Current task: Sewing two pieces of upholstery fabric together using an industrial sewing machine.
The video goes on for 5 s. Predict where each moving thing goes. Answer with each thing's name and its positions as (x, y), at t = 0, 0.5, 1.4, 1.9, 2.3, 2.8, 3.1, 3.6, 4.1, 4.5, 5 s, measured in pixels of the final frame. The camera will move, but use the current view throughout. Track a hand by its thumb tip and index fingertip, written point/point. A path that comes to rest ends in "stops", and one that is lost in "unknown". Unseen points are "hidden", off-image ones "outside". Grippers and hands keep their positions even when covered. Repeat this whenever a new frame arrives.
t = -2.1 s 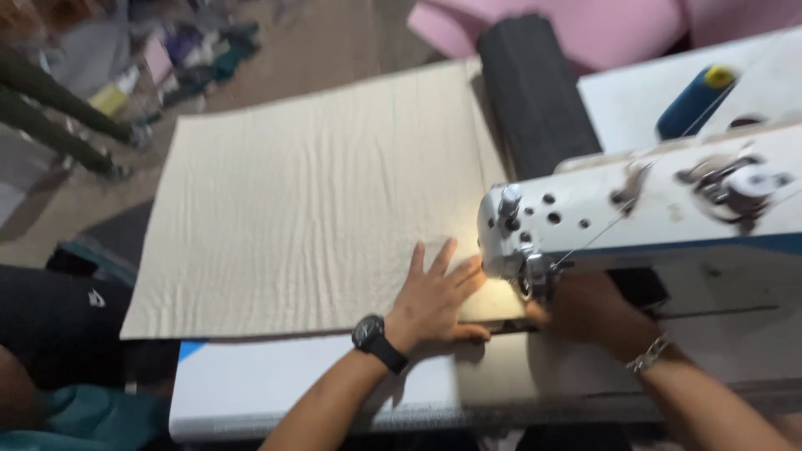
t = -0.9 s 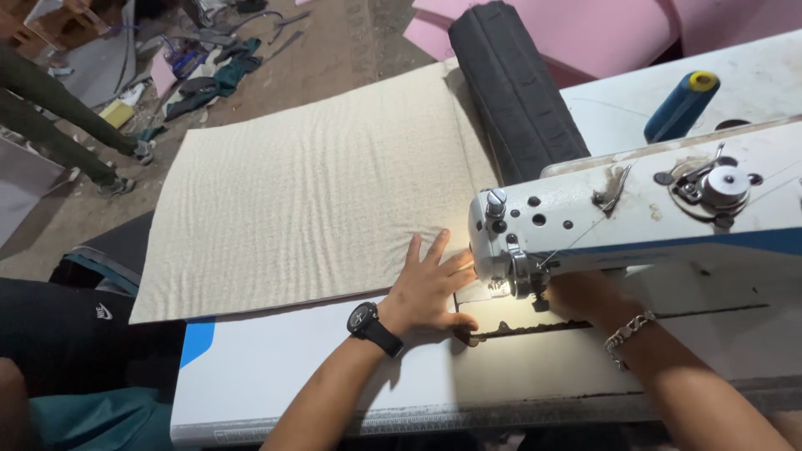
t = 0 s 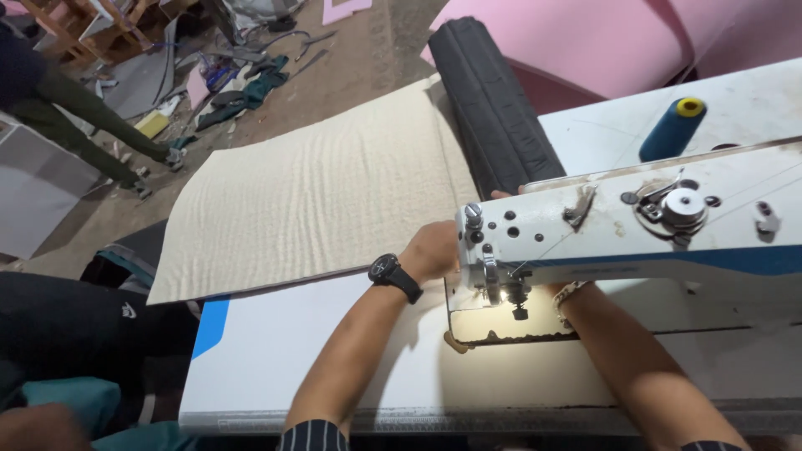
beige padded panel with black quilted fabric: (363, 182) (357, 208) (328, 211) (304, 245) (338, 385) (320, 438) outside outside outside outside outside
left hand: (469, 246)/(466, 248) (466, 296)/(457, 298) (490, 196)/(455, 159) (386, 275)/(360, 229) (457, 430)/(425, 390) (437, 340)/(369, 315) (403, 351)/(378, 315) (387, 323)/(321, 304) (391, 319)/(380, 284) (406, 310)/(346, 288) (367, 307)/(342, 298)
right hand: (522, 295)/(529, 294) (514, 304)/(514, 296) (523, 306)/(516, 294) (553, 265)/(554, 265) (535, 386)/(543, 355) (485, 423)/(496, 336) outside/(439, 371) outside/(416, 405) (508, 407)/(500, 328) (476, 414)/(476, 318) outside/(416, 366)

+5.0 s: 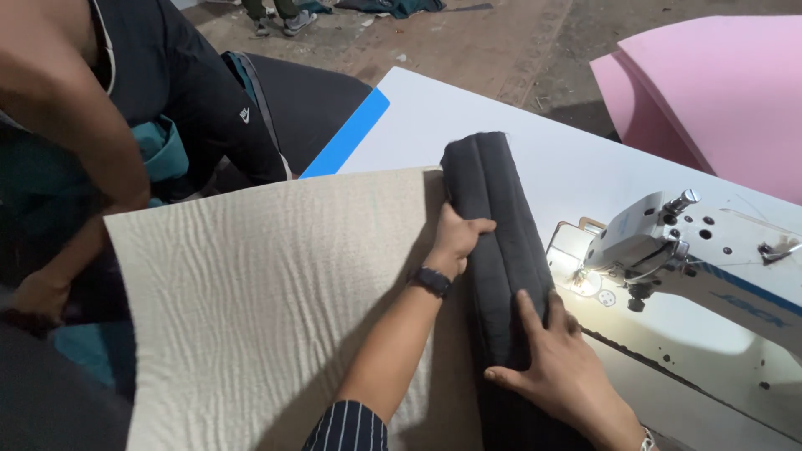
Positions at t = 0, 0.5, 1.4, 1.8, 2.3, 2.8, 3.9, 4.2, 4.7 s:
beige padded panel with black quilted fabric: (351, 319) (377, 297) (372, 284) (374, 278) (365, 278) (380, 319) (442, 370) (444, 359) (468, 337)
left hand: (499, 224)/(466, 207) (496, 237)/(466, 221) (495, 247)/(481, 190) (496, 251)/(482, 192) (500, 228)/(475, 188) (506, 296)/(495, 244) outside/(640, 400) (571, 377)/(582, 333) (571, 346)/(594, 298)
right hand: (495, 375)/(527, 292) (519, 376)/(554, 296) (447, 442)/(471, 415) (451, 408)/(445, 395) (521, 414)/(560, 389) unknown

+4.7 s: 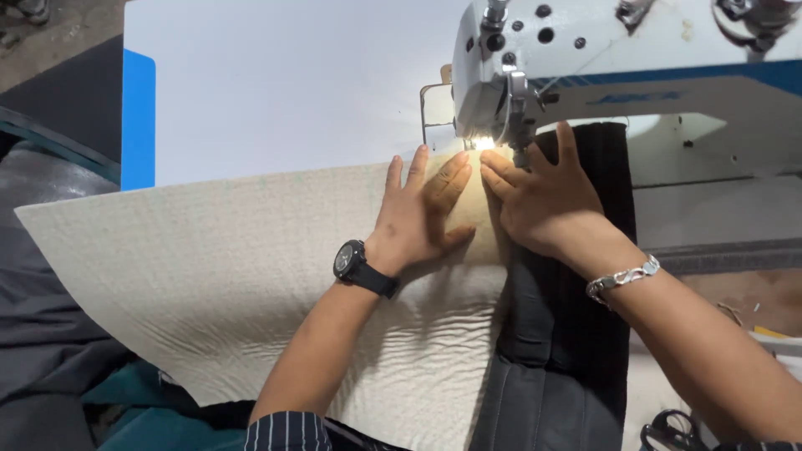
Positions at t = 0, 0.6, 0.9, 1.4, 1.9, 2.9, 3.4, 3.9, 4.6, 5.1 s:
beige padded panel with black quilted fabric: (363, 294) (366, 277) (364, 279) (364, 272) (372, 247) (365, 270) (357, 250) (368, 232) (372, 219) (368, 194)
left hand: (469, 230)/(465, 165) (473, 227)/(469, 161) (471, 223)/(464, 158) (471, 218)/(464, 153) (475, 179)/(467, 122) (466, 176)/(460, 121) (473, 240)/(464, 172) (472, 227)/(464, 161) (472, 198)/(460, 141) (471, 235)/(469, 167)
right hand: (505, 201)/(486, 165) (509, 200)/(488, 161) (512, 194)/(487, 160) (507, 184)/(490, 166) (507, 181)/(513, 167) (527, 227)/(518, 179) (488, 226)/(493, 178) (497, 204)/(494, 163) (501, 181)/(508, 169) (501, 196)/(482, 162)

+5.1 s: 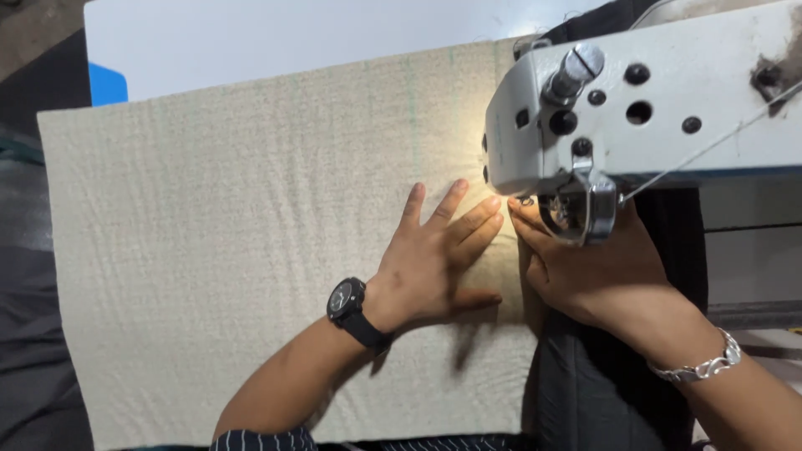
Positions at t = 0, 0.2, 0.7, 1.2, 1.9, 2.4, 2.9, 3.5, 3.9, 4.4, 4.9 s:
beige padded panel with black quilted fabric: (370, 251) (375, 254) (374, 251) (368, 266) (368, 240) (375, 209) (352, 193) (358, 186) (346, 178) (353, 166) (338, 163)
left hand: (499, 301)/(496, 213) (497, 287)/(489, 209) (499, 273)/(485, 196) (500, 271)/(484, 198) (499, 306)/(488, 223) (502, 278)/(484, 202) (492, 324)/(483, 240) (489, 293)/(478, 213) (488, 316)/(484, 240) (484, 288)/(471, 216) (479, 323)/(473, 244)
right hand: (538, 256)/(512, 206) (549, 250)/(525, 224) (571, 270)/(576, 267) (617, 302)/(576, 242) (553, 263)/(509, 224) (533, 241)/(536, 239) (545, 282)/(510, 246) (540, 255)/(543, 250) (532, 305)/(507, 226) (523, 262)/(526, 251) (528, 284)/(530, 263)

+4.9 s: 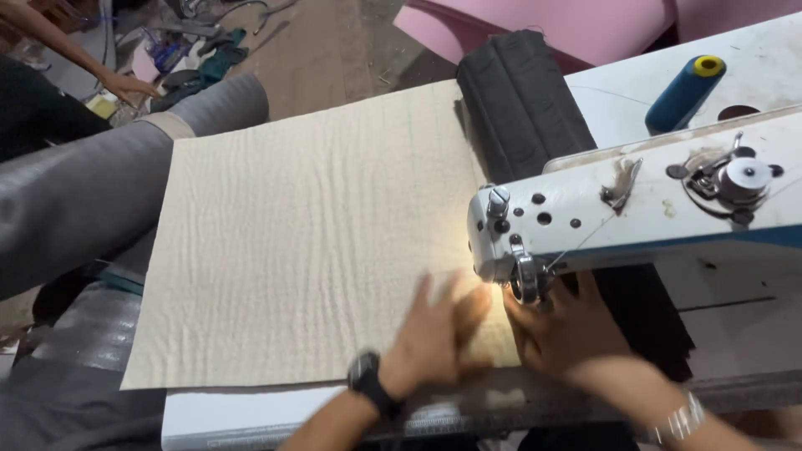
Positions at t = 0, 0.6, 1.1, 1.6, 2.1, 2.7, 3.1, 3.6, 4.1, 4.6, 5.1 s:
beige padded panel with black quilted fabric: (382, 232) (378, 210) (384, 173) (389, 165) (374, 162) (346, 180) (324, 194) (315, 219) (243, 242) (262, 384) (249, 395)
left hand: (487, 352)/(478, 291) (484, 328)/(470, 272) (474, 278)/(468, 223) (464, 268)/(463, 215) (464, 268)/(462, 259) (463, 258)/(455, 251) (471, 280)/(458, 278) (448, 231)/(439, 214) (365, 236)/(338, 197) (374, 417)/(337, 361) (368, 284)/(311, 255)
right hand: (523, 319)/(523, 305) (526, 301)/(528, 290) (501, 262)/(495, 254) (552, 207)/(515, 199) (496, 222)/(493, 186) (514, 255)/(518, 218) (505, 275)/(505, 268) (509, 286)/(523, 286) (552, 263)/(554, 247) (471, 383)/(475, 329) (451, 407)/(458, 332)

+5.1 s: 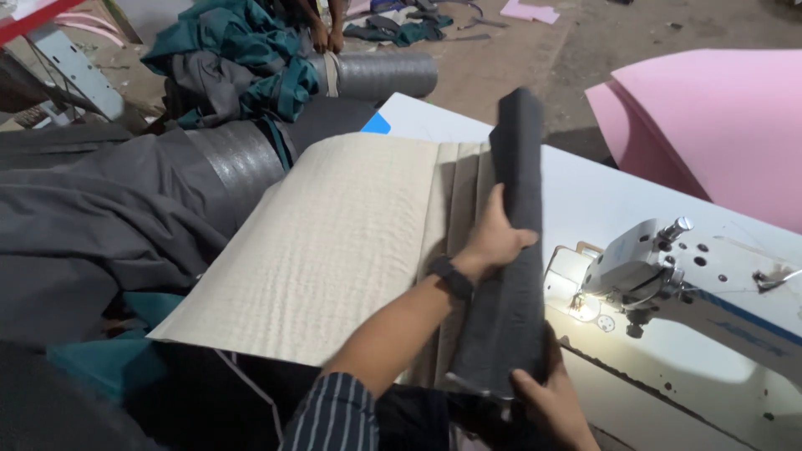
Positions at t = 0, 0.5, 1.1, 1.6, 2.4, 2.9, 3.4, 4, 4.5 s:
beige padded panel with black quilted fabric: (370, 251) (388, 246) (379, 243) (377, 239) (379, 242) (388, 226) (389, 289) (430, 344) (464, 333)
left hand: (526, 237)/(488, 190) (514, 240)/(492, 202) (512, 230)/(490, 214) (520, 208)/(473, 185) (521, 185)/(488, 156) (527, 180)/(501, 147) (537, 279)/(514, 222) (594, 435)/(572, 341) (608, 434)/(606, 374)
right hand: (515, 371)/(548, 326) (495, 341)/(552, 293) (457, 313)/(491, 252) (497, 311)/(487, 261) (460, 325)/(461, 289) (472, 359)/(468, 328) (490, 440)/(505, 392) outside (625, 374)/(669, 356)

